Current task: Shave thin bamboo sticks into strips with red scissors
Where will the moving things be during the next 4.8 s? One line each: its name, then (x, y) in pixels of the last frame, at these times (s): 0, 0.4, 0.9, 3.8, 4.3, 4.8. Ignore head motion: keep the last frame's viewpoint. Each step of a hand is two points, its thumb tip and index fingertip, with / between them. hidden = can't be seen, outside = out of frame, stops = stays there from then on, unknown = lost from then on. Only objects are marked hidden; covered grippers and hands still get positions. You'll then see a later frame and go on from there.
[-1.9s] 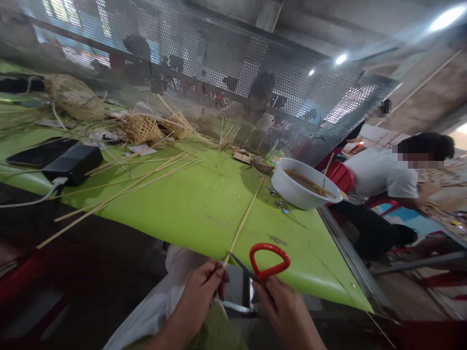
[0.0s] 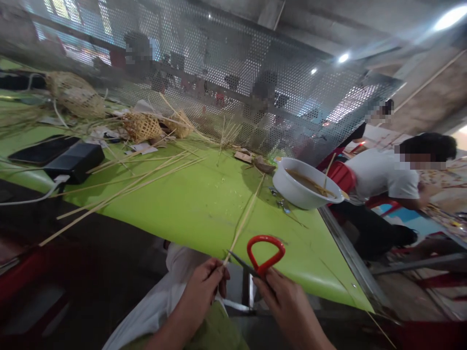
red-handled scissors: (258, 268) (258, 270) (255, 278) hidden hidden hidden
thin bamboo strip: (241, 227) (241, 228) (241, 229) (250, 224) hidden (244, 220)
left hand: (230, 264)/(228, 278) (231, 263)/(229, 277) (231, 263)/(230, 278) (234, 262)/(248, 264) unknown

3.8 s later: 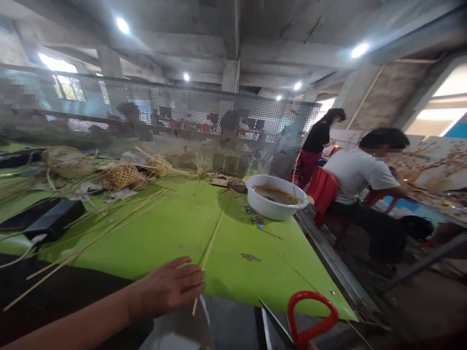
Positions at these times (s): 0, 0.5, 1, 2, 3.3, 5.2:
thin bamboo strip: (209, 249) (288, 181) (191, 246) (188, 212) stops
left hand: (192, 292)/(207, 291) (237, 209)/(273, 190) (217, 212)/(226, 211) (198, 201)/(201, 197) stops

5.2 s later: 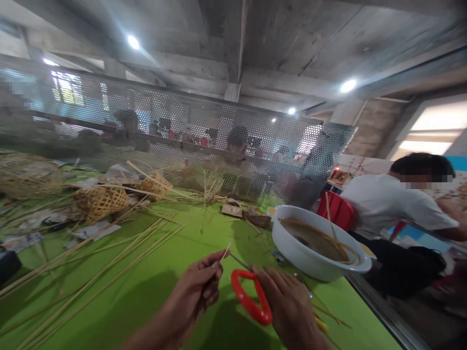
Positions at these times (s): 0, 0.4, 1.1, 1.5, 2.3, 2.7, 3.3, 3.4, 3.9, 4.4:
red-handled scissors: (250, 285) (247, 275) (259, 263) (244, 286) (249, 269) (241, 297) stops
thin bamboo strip: (207, 285) (209, 289) (207, 292) (209, 287) (212, 292) (208, 293) (208, 295) (211, 296) (208, 293) (209, 292)
left hand: (224, 267)/(228, 253) (224, 270)/(228, 257) (224, 267)/(229, 257) (226, 269)/(229, 257) (230, 270)/(234, 261) (228, 270)/(231, 253) (227, 270)/(233, 254) (228, 270)/(234, 257) (226, 270)/(231, 254) (225, 270)/(231, 256)
right hand: (262, 286)/(251, 268) (261, 276)/(253, 262) (267, 274)/(260, 259) (258, 287)/(249, 270) (264, 277)/(256, 265) (256, 296)/(246, 280) stops

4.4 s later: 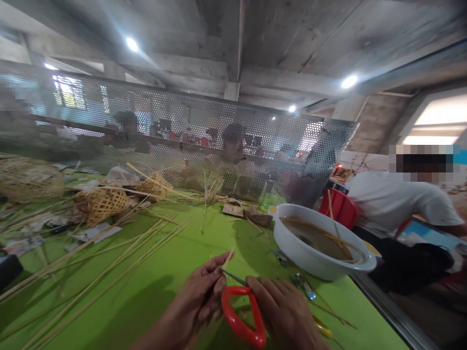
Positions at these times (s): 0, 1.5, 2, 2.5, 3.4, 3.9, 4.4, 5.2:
red-handled scissors: (244, 299) (247, 292) (247, 296) (246, 293) (267, 272) (265, 277) (267, 266) (248, 295)
right hand: (260, 298)/(248, 282) (261, 295)/(250, 279) (260, 296)/(249, 281) (260, 295)/(249, 281) (267, 282)/(260, 269) (268, 283)/(260, 271) (269, 279)/(261, 268) (262, 297)/(251, 281)

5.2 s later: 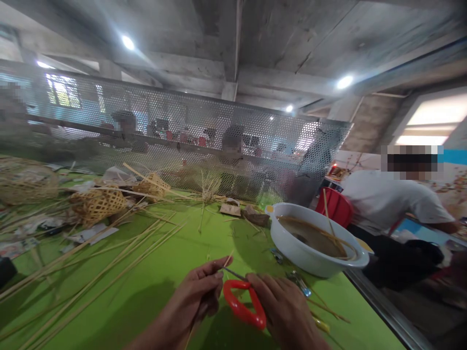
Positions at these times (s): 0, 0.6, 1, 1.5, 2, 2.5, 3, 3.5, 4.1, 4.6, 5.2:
red-handled scissors: (244, 293) (246, 280) (239, 291) (244, 287) (247, 283) (249, 263) (272, 257) (264, 252) (282, 255) (278, 256) (262, 266)
thin bamboo strip: (207, 297) (206, 295) (205, 296) (205, 296) (207, 296) (205, 296) (214, 299) (238, 293) (235, 288) (220, 283) (218, 284)
left hand: (226, 276)/(231, 261) (226, 275)/(230, 261) (227, 275)/(230, 262) (226, 275)/(229, 261) (225, 275)/(229, 263) (227, 273)/(229, 261) (231, 273)/(236, 276) (254, 270)/(248, 282) (242, 282)/(244, 284) (233, 273)/(238, 258) (235, 273)/(238, 259)
right hand: (258, 294)/(248, 279) (261, 285)/(252, 271) (258, 291)/(248, 275) (260, 287)/(249, 273) (261, 282)/(251, 270) (263, 276)/(256, 265) (268, 265)/(268, 271) (263, 248)/(264, 268) (273, 250)/(273, 260) (276, 269)/(274, 269) (268, 277)/(263, 275)

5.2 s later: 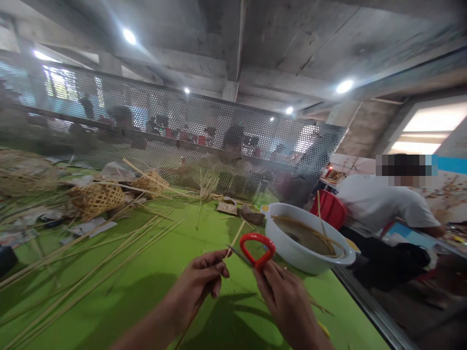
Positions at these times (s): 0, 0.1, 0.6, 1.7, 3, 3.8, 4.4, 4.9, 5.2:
red-handled scissors: (255, 261) (253, 262) (246, 269) (255, 262) (251, 266) (262, 257) (260, 262) (259, 262) (251, 269)
right hand: (260, 271)/(255, 270) (258, 273)/(253, 272) (256, 279)/(250, 271) (254, 277)/(251, 279) (253, 278)/(251, 277) (261, 270)/(258, 269) (259, 272)/(257, 272) (260, 272)/(256, 273) (255, 276)/(252, 279)

